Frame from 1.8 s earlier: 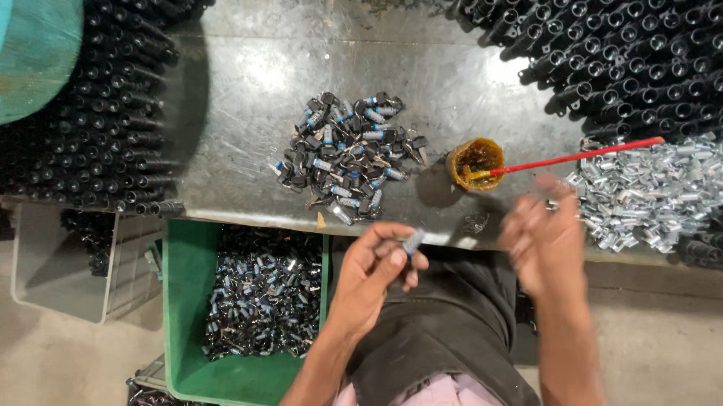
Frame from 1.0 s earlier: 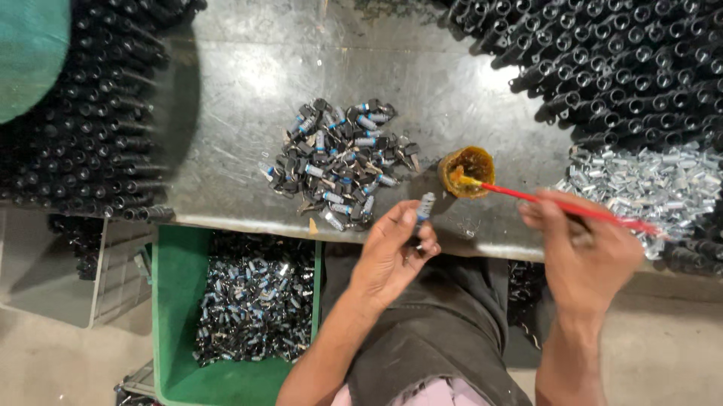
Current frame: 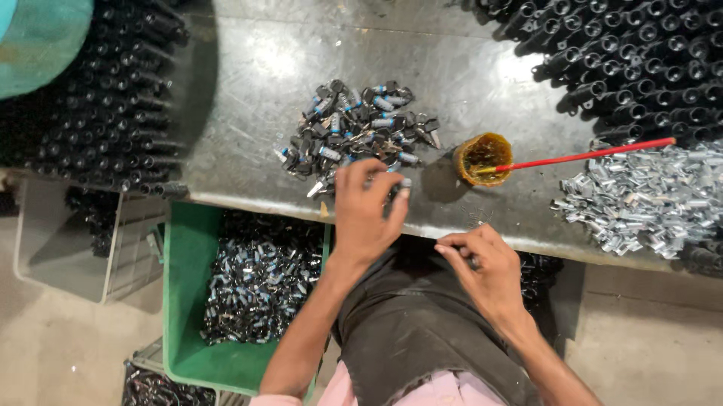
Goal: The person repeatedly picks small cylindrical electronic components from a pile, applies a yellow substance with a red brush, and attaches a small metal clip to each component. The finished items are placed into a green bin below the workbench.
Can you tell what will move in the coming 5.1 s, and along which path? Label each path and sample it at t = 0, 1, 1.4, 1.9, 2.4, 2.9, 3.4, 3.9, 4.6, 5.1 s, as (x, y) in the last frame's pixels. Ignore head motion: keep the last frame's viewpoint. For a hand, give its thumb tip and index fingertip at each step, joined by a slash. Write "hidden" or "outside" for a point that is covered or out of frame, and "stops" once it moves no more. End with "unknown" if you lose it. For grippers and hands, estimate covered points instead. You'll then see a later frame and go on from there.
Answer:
red brush: (574, 158) (574, 158) (574, 158) (587, 188) (572, 193) (568, 167) (568, 167) (568, 167) (568, 167) (566, 162)
grey lock cylinder with key: (401, 187) (428, 236) (420, 240) (442, 204) (431, 219) hidden hidden hidden hidden hidden
grey lock cylinder with key: hidden (370, 203) (370, 203) (370, 203) (370, 203) (370, 203) (381, 224) (427, 240) (429, 245) (434, 224)
left hand: (398, 191)/(392, 181) (421, 244)/(430, 233) (410, 245)/(420, 230) (428, 209)/(437, 204) (408, 227)/(426, 216) (345, 224)/(332, 227) (378, 223)/(392, 220) (413, 245)/(422, 236) (414, 246)/(426, 241) (423, 238)/(429, 228)
right hand: (444, 249)/(446, 241) (441, 249)/(445, 239) (501, 224)/(532, 190) (565, 185)/(568, 177) (542, 198)/(547, 187) (454, 236)/(455, 216) (448, 250)/(450, 237) (435, 251)/(441, 245) (439, 255)/(449, 248) (535, 177)/(549, 159)

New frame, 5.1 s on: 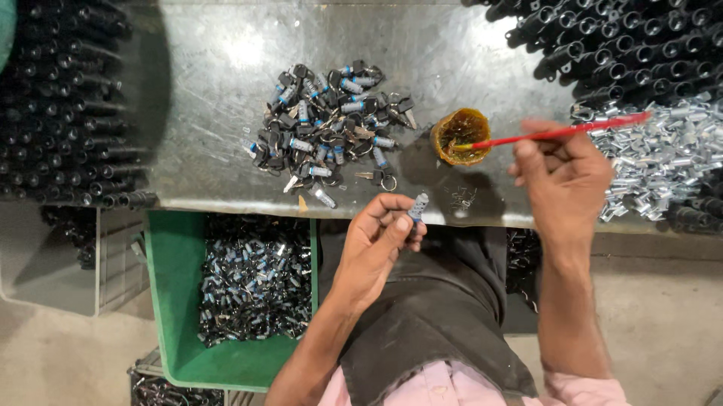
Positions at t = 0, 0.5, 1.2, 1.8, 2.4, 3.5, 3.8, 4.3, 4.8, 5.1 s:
red brush: (551, 133) (580, 184) (555, 154) (555, 154) (555, 154) (567, 166) (562, 187) (552, 147) stops
grey lock cylinder with key: (417, 210) (427, 182) hidden hidden hidden hidden hidden hidden hidden hidden
grey lock cylinder with key: (380, 160) (380, 160) (380, 160) (350, 205) (399, 224) (426, 175) (428, 186) hidden hidden hidden
grey lock cylinder with key: (324, 198) (324, 198) (324, 198) (324, 198) (324, 198) (324, 198) (324, 198) (324, 198) (324, 204) (389, 225)
left hand: (405, 226)/(412, 213) (413, 189)/(424, 183) (316, 232)/(309, 228) (356, 202)/(371, 198) (392, 234)/(402, 222) (411, 179)/(421, 175) (408, 190)/(421, 187) (278, 246)/(278, 235) (335, 204)/(336, 201) (384, 234)/(395, 219)
right hand: (520, 151)/(534, 131) (570, 170)/(561, 170) (448, 215)/(448, 194) (441, 235)/(442, 226) (411, 236)/(414, 227) (555, 159)/(558, 148) (549, 172)/(551, 161) (443, 215)/(445, 191) (436, 238)/(437, 229) (415, 242)/(420, 234)

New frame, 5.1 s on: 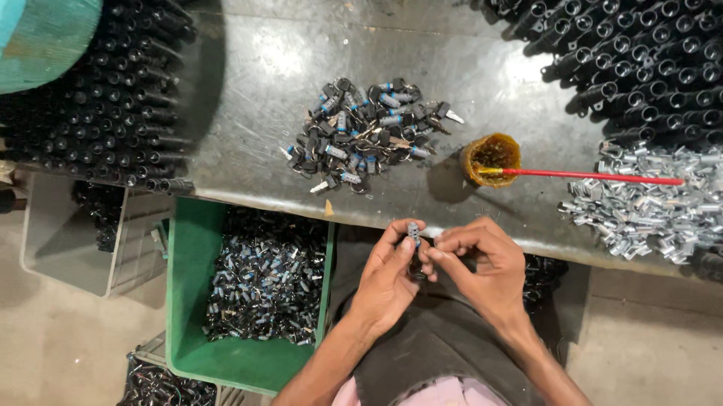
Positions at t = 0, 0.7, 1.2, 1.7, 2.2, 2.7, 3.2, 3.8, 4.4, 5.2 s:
red brush: (580, 176) (580, 176) (585, 182) (590, 221) (574, 182) stops
grey lock cylinder with key: (413, 233) (435, 252) (436, 206) (444, 207) hidden hidden hidden hidden hidden hidden
grey lock cylinder with key: (419, 151) (419, 151) (419, 151) (419, 151) (419, 151) (419, 147) (404, 214) (419, 230) (400, 190) hidden
left hand: (408, 242)/(419, 229) (421, 250)/(439, 239) (424, 214)/(429, 205) (425, 212)/(438, 206) (315, 248)/(313, 238) (407, 155)/(406, 143) (398, 220)/(406, 208) (409, 239)/(420, 227) (409, 188)/(399, 172) (302, 159)/(303, 162)
right hand: (437, 252)/(444, 245) (454, 259)/(479, 230) (565, 181)/(572, 168) (562, 198)/(566, 188) (470, 240)/(472, 219) (446, 243)/(443, 221) (470, 245)/(476, 243) (431, 246)/(436, 242) (426, 256)/(429, 255) (403, 236)/(406, 224)

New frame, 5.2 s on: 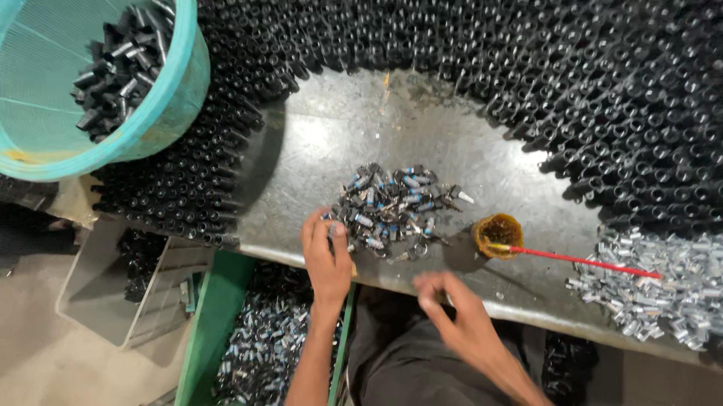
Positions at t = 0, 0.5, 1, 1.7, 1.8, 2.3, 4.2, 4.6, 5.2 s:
grey lock cylinder with key: (332, 223) (343, 246) (385, 240) (334, 287) hidden hidden (431, 312) (456, 294) (448, 307)
pile of lock cylinders with keys: (395, 209) (389, 221) (395, 223) stops
left hand: (341, 226)/(341, 228) (345, 242)/(346, 236) (382, 243)/(390, 225) (343, 288)/(342, 286) (336, 287)/(333, 286) (347, 295)/(343, 286) (432, 320)/(437, 303) (450, 302)/(455, 292) (440, 311)/(449, 299)
right hand: (423, 296)/(426, 285) (396, 209)/(395, 198) (416, 275)/(422, 269) (467, 322)/(472, 315) (462, 332)/(466, 327) (446, 339)/(452, 333) unknown

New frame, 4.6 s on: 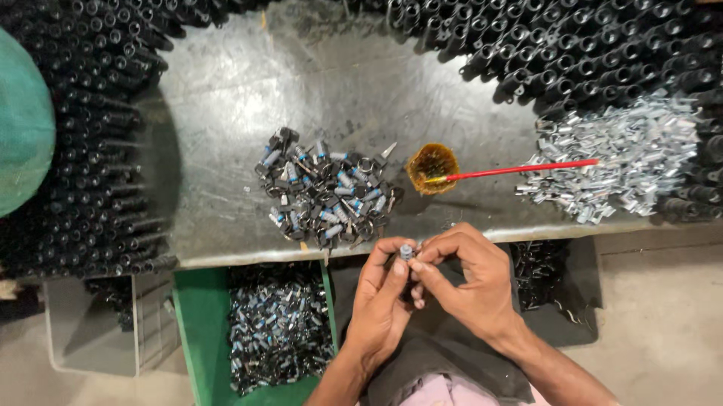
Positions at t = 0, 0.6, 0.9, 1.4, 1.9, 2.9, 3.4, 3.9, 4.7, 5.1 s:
red brush: (512, 170) (512, 170) (505, 180) (536, 208) (506, 168) (506, 168) (506, 168) (506, 168) (529, 186) (506, 192)
grey lock cylinder with key: (406, 253) (402, 268) (406, 221) (404, 206) (350, 260) hidden hidden hidden hidden hidden
grey lock cylinder with key: hidden hidden hidden hidden hidden (344, 212) (336, 228) (400, 251) (405, 201) (398, 218)
left hand: (401, 263)/(407, 248) (392, 276)/(401, 258) (395, 228)/(402, 221) (389, 212)/(399, 205) (339, 263)/(356, 250) (345, 212)/(344, 201) (330, 225)/(348, 211) (393, 260)/(403, 245) (392, 210)/(400, 201) (381, 234)/(395, 222)
right hand: (418, 264)/(426, 259) (465, 250)/(479, 208) (503, 182)/(504, 170) (537, 199)/(532, 199) (470, 215)/(472, 201) (437, 255)/(442, 250) (422, 265)/(422, 257) (411, 263)/(415, 255) (523, 181)/(521, 176) (511, 195)/(510, 188)

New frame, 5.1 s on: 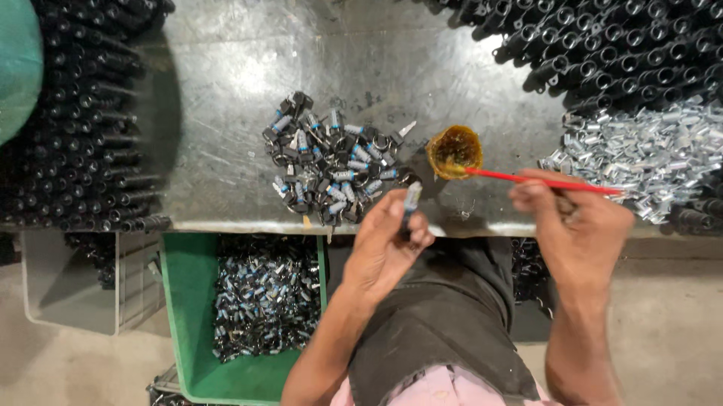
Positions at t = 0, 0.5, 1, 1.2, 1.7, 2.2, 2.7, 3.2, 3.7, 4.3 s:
red brush: (533, 180) (547, 139) (547, 139) (547, 139) (547, 139) (547, 139) (547, 139) (555, 174) (565, 186) (546, 156)
grey lock cylinder with key: hidden hidden (314, 194) (335, 219) (385, 250) (406, 242) (419, 247) (420, 216) (414, 214) hidden
left hand: (392, 214)/(407, 203) (321, 238)/(314, 222) (327, 191)/(318, 184) (334, 214)/(344, 207) (378, 230)/(394, 251) (396, 240)/(408, 231) (407, 244)/(422, 235) (409, 224)/(412, 214) (395, 224)/(407, 218) (353, 231)/(349, 222)
right hand: (532, 185)/(531, 178) (430, 234)/(433, 203) (439, 238)/(438, 213) (441, 236)/(440, 223) (431, 250)/(434, 242) (422, 248)/(427, 244) (450, 237)/(467, 201) (535, 171)/(536, 159) (533, 185)/(533, 176) (434, 242)/(432, 216)

